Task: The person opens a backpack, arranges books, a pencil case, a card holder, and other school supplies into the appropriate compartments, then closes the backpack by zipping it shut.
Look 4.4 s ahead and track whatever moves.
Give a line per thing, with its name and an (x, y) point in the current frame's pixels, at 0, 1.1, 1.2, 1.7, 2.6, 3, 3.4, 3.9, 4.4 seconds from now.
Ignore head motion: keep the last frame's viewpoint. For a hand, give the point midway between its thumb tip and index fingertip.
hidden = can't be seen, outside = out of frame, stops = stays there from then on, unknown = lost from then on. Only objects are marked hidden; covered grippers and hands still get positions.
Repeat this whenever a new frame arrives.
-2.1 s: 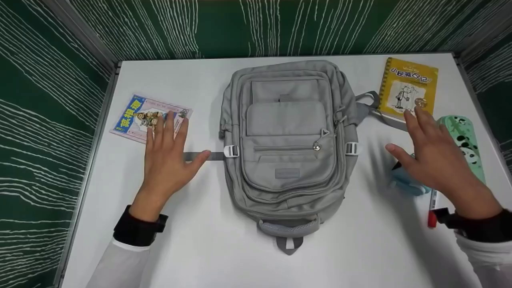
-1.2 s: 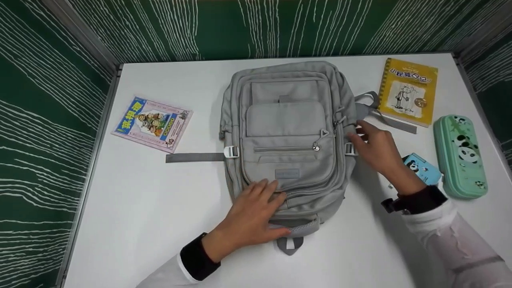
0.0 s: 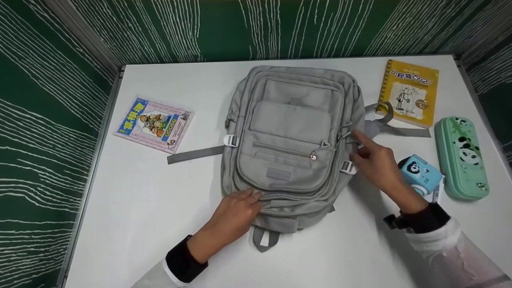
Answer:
grey backpack: (290, 146) (291, 138) (291, 137) (293, 136) (298, 134) stops
left hand: (266, 206) (236, 180) (234, 177) (228, 164) (226, 136) (227, 124) (226, 117) (261, 175) (305, 210)
right hand: (363, 140) (350, 176) (349, 177) (339, 184) (317, 192) (310, 194) (307, 191) (315, 186) (325, 188)

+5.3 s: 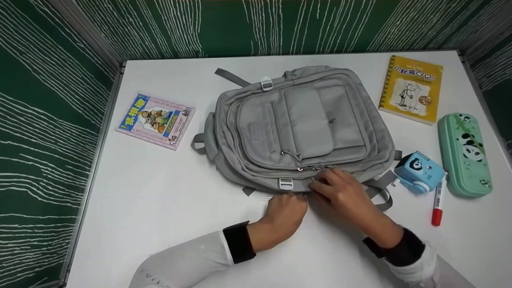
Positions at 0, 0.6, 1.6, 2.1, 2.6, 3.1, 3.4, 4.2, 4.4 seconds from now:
left hand: (306, 205) (267, 207) (222, 166) (216, 145) (213, 147) (216, 160) (217, 162) (229, 188) (235, 195)
right hand: (322, 187) (326, 188) (332, 190) (331, 190) (333, 189) (314, 179) (266, 178) (282, 195) (286, 199)

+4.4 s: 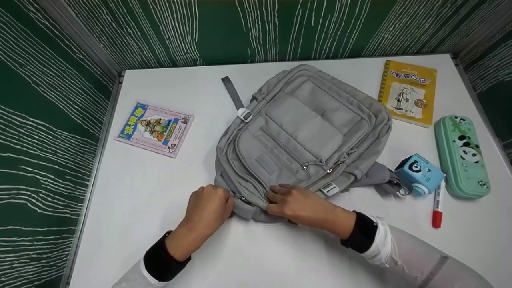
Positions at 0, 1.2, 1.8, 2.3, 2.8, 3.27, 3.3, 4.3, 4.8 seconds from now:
left hand: (235, 202) (279, 232) (288, 225) (284, 221) (250, 211) (234, 187) (234, 185) (233, 154) (237, 139)
right hand: (286, 205) (324, 209) (320, 205) (310, 210) (320, 213) (323, 213) (323, 214) (323, 219) (324, 220)

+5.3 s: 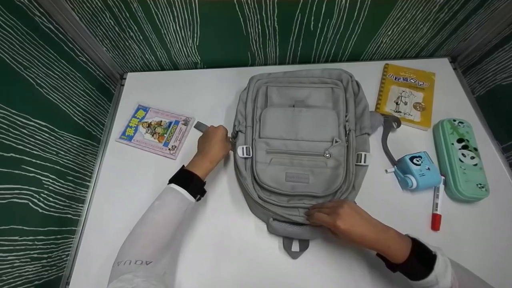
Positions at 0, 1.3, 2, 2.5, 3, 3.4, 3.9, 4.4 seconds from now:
pink and blue illustrated book: (155, 131) (155, 129) (165, 120) (165, 121) (166, 120) (179, 122) (209, 171) (240, 228)
left hand: (238, 139) (159, 137) (169, 138) (172, 137) (165, 133) (177, 136) (201, 166) (235, 201)
right hand: (321, 220) (320, 208) (324, 205) (325, 202) (330, 194) (334, 188) (336, 177) (338, 170)

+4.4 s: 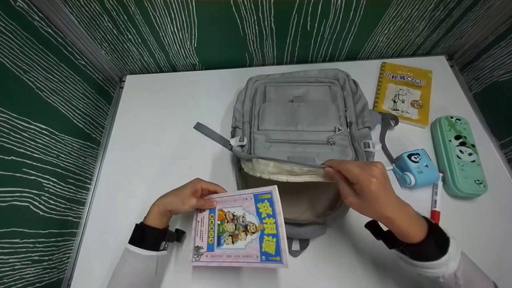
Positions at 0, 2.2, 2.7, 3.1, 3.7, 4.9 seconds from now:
left hand: (235, 200) (292, 186) (299, 198) (290, 201) stops
right hand: (335, 167) (332, 183) (323, 198) (320, 206) (363, 149) (413, 111)

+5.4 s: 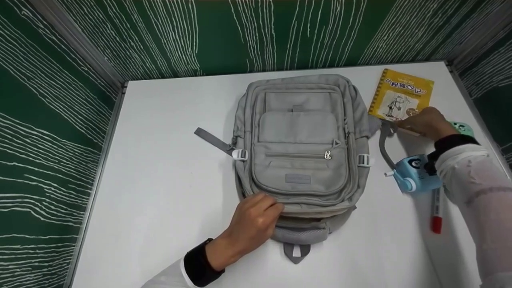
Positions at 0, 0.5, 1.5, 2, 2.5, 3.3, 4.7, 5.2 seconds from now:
yellow diary book: (403, 97) (403, 99) (442, 83) (436, 100) (415, 134) (317, 237) (290, 192) hidden
left hand: (290, 204) (289, 204) (287, 193) (288, 182) (288, 172) (287, 162) (287, 179) (286, 190)

